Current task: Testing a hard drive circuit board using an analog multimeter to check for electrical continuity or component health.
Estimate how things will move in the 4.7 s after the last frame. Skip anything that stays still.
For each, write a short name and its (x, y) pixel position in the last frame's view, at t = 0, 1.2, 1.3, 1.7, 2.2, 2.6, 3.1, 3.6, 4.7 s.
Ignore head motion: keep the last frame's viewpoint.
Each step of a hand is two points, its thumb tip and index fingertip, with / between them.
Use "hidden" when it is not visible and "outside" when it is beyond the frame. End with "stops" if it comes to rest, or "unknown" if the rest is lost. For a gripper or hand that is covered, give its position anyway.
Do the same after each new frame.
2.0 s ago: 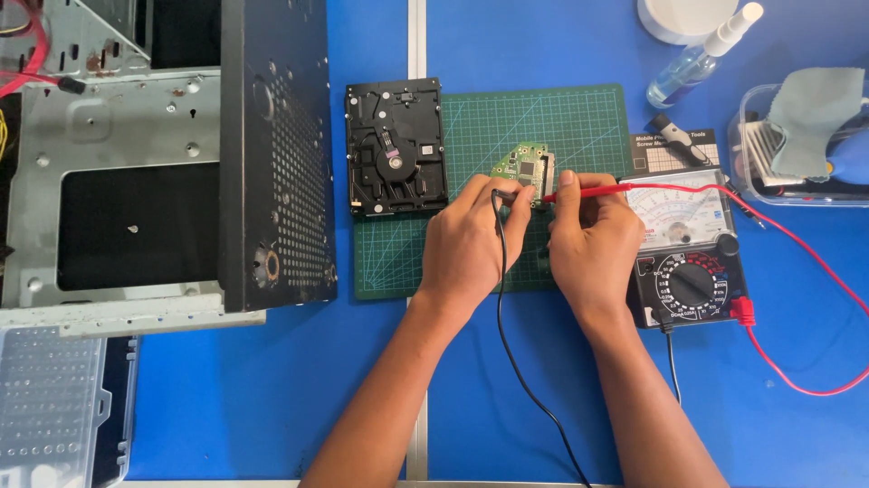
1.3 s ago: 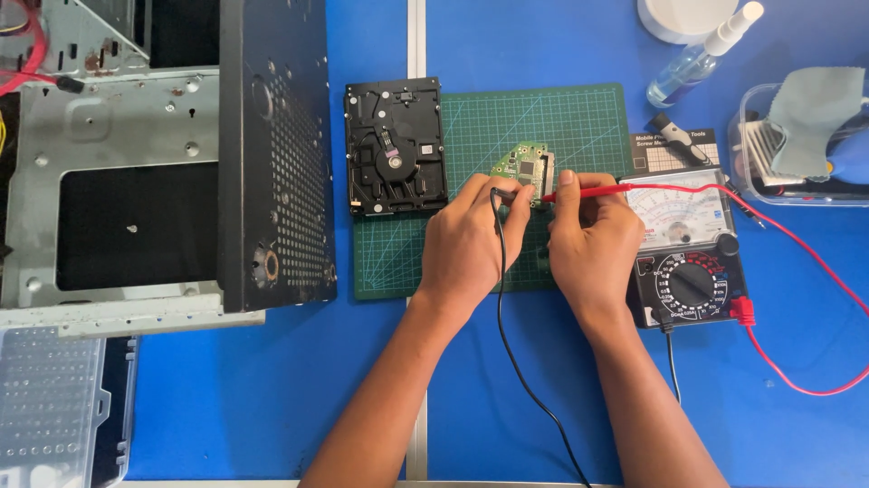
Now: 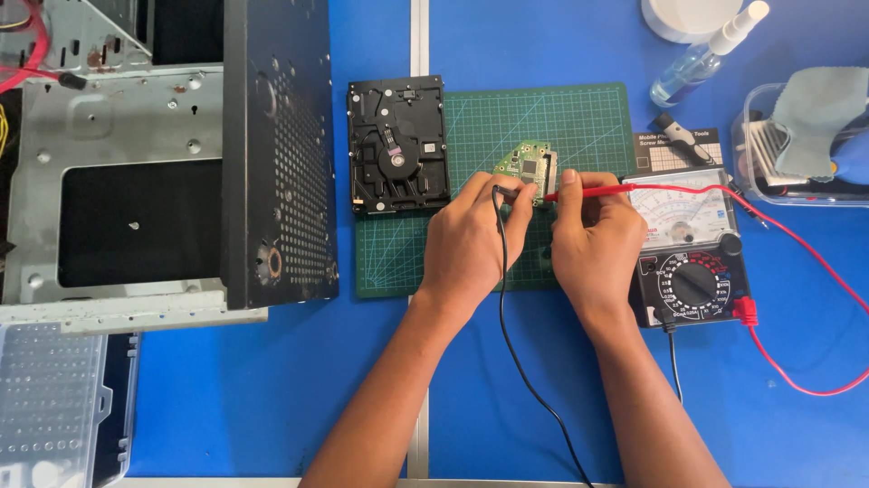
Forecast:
green hard drive circuit board: (527, 172) (527, 173) (526, 174) (527, 174) (528, 175) (530, 174) (527, 183) (526, 194) (526, 194)
black multimeter probe: (505, 191) (496, 192) (488, 186) (484, 185) (491, 186) (493, 185) (493, 186) (496, 188) (495, 196)
left hand: (532, 189)/(520, 199) (524, 182)/(518, 195) (515, 176)/(509, 182) (508, 172)/(499, 169) (515, 176)/(504, 173) (515, 176)/(509, 170) (516, 176)/(511, 170) (520, 179)/(513, 179) (521, 181)/(511, 199)

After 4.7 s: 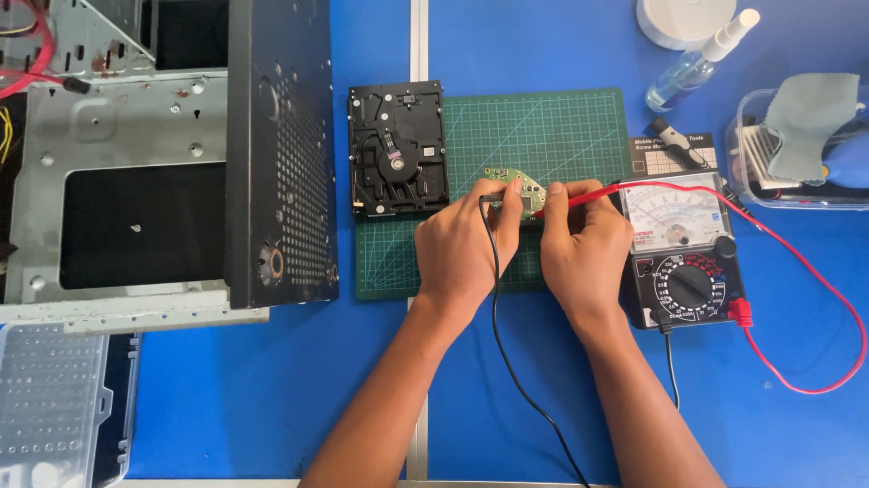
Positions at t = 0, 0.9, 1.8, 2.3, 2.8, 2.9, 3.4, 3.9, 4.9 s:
green hard drive circuit board: (524, 197) (533, 214) stops

